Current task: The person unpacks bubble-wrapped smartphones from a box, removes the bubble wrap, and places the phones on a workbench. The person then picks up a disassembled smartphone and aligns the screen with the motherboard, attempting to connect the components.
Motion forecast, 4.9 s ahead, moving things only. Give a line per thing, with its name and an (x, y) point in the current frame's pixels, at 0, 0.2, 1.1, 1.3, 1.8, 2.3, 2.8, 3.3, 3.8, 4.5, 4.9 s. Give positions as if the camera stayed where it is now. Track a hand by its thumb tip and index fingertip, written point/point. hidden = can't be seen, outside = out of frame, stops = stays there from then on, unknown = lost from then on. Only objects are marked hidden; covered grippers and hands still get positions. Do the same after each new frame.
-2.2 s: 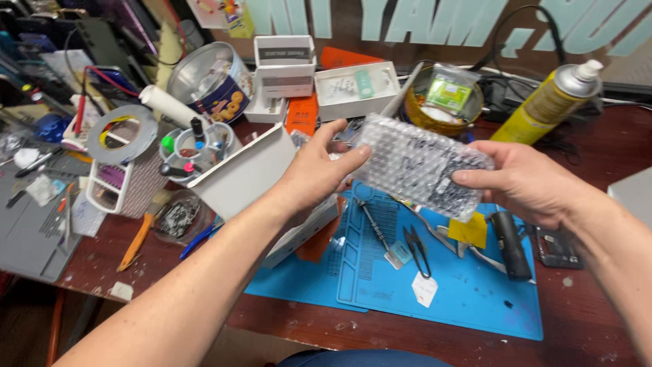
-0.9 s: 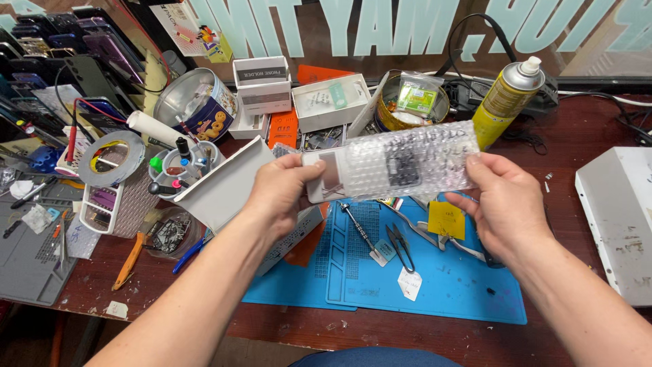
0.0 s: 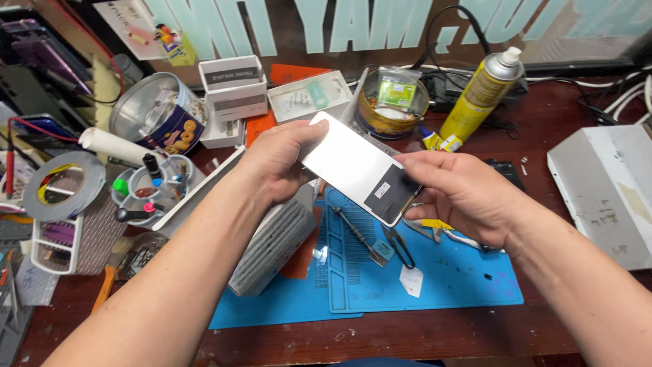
phone screen with blue XJE label: (362, 169) (451, 133) outside outside outside outside outside outside outside outside outside
left hand: (322, 116)/(333, 119) (418, 111)/(428, 111) outside/(646, 183) outside outside outside outside outside outside outside outside
right hand: (416, 165)/(397, 166) (501, 164)/(482, 158) outside outside outside outside outside outside outside outside outside

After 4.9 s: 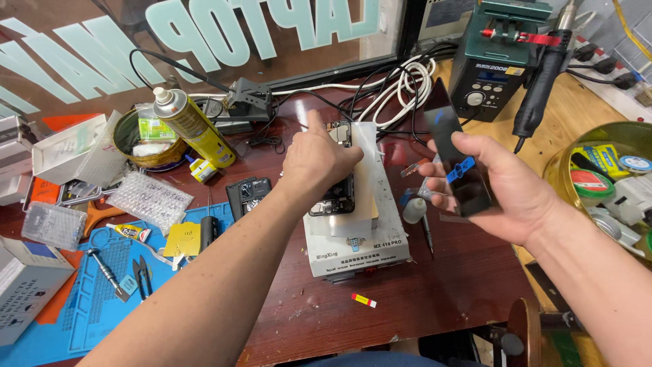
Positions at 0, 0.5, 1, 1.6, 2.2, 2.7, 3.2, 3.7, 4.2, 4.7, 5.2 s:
phone screen with blue XJE label: (458, 155) (398, 165) (382, 143) (364, 143) (287, 152) (262, 134) (280, 146) (288, 149) (315, 169) (347, 164) hidden
disassembled smartphone with exposed battery: (335, 171) (319, 165) (283, 155) (274, 161) (270, 159) (245, 144) (263, 154) (266, 158) (288, 177) (305, 177) (352, 167)
left hand: (358, 151)/(315, 124) (335, 140)/(291, 118) (251, 125)/(300, 119) (226, 126)/(288, 117) (238, 119)/(297, 115) (214, 145)/(279, 102) (212, 111)/(268, 100) (216, 121)/(284, 115) (285, 152)/(293, 110) (323, 136)/(308, 118) (322, 132)/(339, 114)
right hand: (460, 137)/(433, 151) (407, 139)/(369, 152) (410, 114)/(352, 127) (392, 104)/(333, 121) (257, 161)/(296, 123) (260, 181)/(277, 106) (289, 195)/(294, 122) (295, 194)/(301, 126) (310, 194)/(311, 132) (345, 166)/(326, 150) (453, 133)/(359, 143)

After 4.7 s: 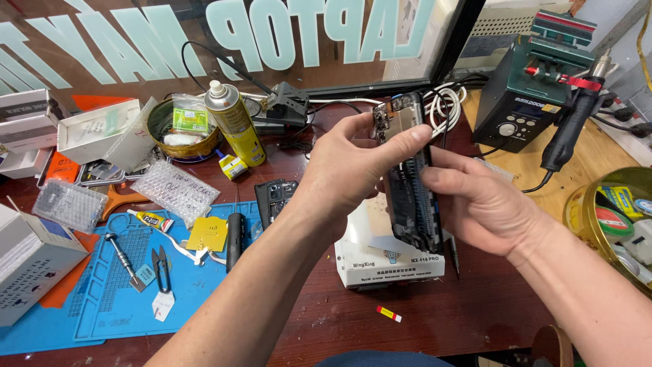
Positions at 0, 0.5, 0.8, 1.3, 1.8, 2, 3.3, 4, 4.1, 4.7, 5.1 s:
phone screen with blue XJE label: (426, 168) hidden hidden hidden hidden (404, 175) (481, 148) (254, 161) (220, 167) (165, 169) (136, 84)
bubble wrap sleeve with handwriting: (175, 191) (175, 191) (175, 191) (175, 191) (175, 191) (175, 191) (175, 191) (175, 191) (175, 191) (154, 208) (151, 233)
disassembled smartphone with exposed battery: (409, 173) (471, 168) (463, 173) (452, 172) (425, 171) (393, 178) (394, 194) (384, 175) stops
left hand: (422, 137)/(382, 121) (421, 133)/(429, 120) (415, 136)/(421, 129) (401, 141)/(410, 135) (388, 139)/(387, 141) (389, 136)/(398, 147) (396, 172)/(375, 157) (176, 192)/(178, 196) (144, 197)/(146, 204) (132, 181)/(132, 182) (121, 203)/(129, 202)
right hand: (429, 170)/(395, 154) (537, 149)/(431, 150) (520, 151)/(425, 151) (511, 151)/(416, 153) (441, 156)/(398, 161) (394, 175)/(395, 154) (518, 135)/(446, 132) (266, 155)/(253, 142) (227, 164)/(217, 152) (171, 163)/(168, 154) (147, 92)/(141, 83)

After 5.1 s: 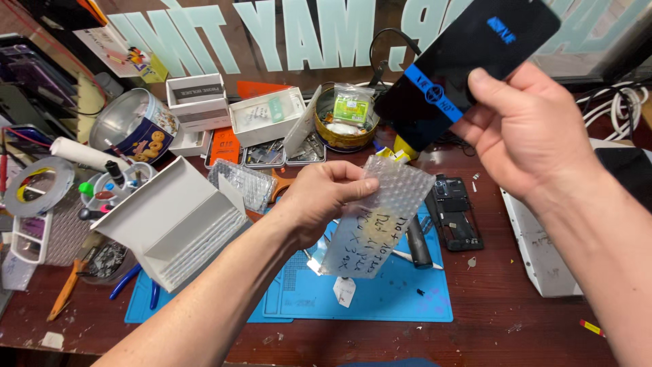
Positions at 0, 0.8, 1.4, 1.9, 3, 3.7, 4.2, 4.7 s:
phone screen with blue XJE label: (464, 66) (332, 93) (235, 163) (261, 152) (253, 155) (283, 157) (250, 173) (250, 173)
bubble wrap sleeve with handwriting: (375, 217) (286, 222) (190, 250) (185, 237) (115, 236) (216, 165) (155, 184) (155, 184)
bubble-wrapped dark screen: hidden hidden hidden hidden hidden hidden (220, 235) (211, 218)
left hand: (374, 185)/(371, 185) (294, 182)/(296, 175) (250, 197)/(268, 202) (246, 187)/(268, 191) (241, 136)/(298, 174) (201, 227)/(210, 219) (221, 237)/(221, 233) (195, 213)/(204, 203)
right hand: (477, 75)/(471, 65) (379, 92)/(372, 82) (316, 160)/(341, 107) (325, 151)/(341, 103) (300, 149)/(312, 102) (337, 157)/(346, 151) (311, 187)/(317, 180) (267, 186)/(269, 182)

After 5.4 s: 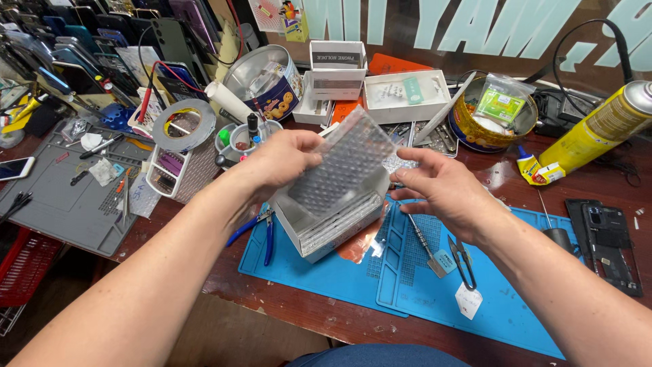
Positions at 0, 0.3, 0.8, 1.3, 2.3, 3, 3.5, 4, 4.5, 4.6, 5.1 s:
bubble-wrapped dark screen: (339, 164) (340, 191) (343, 198) (343, 198) (343, 198) (343, 198) (343, 198) (343, 198) (343, 198) (343, 198) hidden
phone screen with silver back: hidden hidden hidden (352, 188) (377, 163) (400, 198) (505, 182) (556, 230) (631, 231) outside outside
bubble wrap sleeve with handwriting: hidden hidden hidden (352, 188) (376, 161) (398, 198) (419, 232) (423, 199) (437, 199) stops
left hand: (322, 158)/(335, 157) (310, 185)/(325, 174) (326, 206)/(328, 203) (330, 163)/(337, 170) (330, 132)/(354, 139) (378, 187)/(392, 177) (407, 224)/(417, 214) (418, 179)/(418, 146) (593, 226)/(601, 220) (640, 229)/(646, 221) outside
right hand: (401, 173)/(396, 162) (398, 192)/(391, 184) (403, 199)/(395, 194) (398, 183)/(391, 180) (443, 165)/(442, 144) (471, 163)/(453, 166) (576, 158)/(556, 153) (648, 214)/(620, 212) outside outside outside

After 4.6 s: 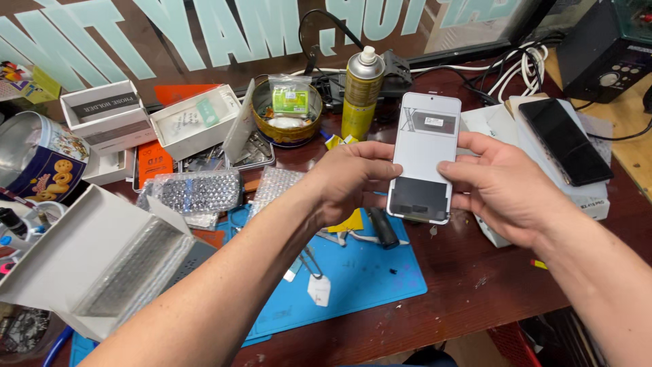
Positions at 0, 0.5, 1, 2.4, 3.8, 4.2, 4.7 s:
disassembled smartphone with exposed battery: (565, 141) (565, 141) (565, 141) (593, 151) outside outside outside
phone screen with silver back: (424, 157) (553, 139) (585, 105) (568, 152) (613, 112) (615, 109) (606, 110)
left hand: (399, 169)/(405, 159) (505, 159)/(495, 151) (571, 102)/(560, 122) (536, 143)/(522, 129) (595, 105)/(568, 135) (634, 75)/(604, 109) (574, 86)/(608, 97)
right hand: (446, 162)/(432, 143) (577, 134)/(560, 128) (600, 129)/(599, 115) (571, 148)/(578, 126) (604, 92)/(591, 87) (607, 80)/(579, 96) (578, 101)/(584, 98)

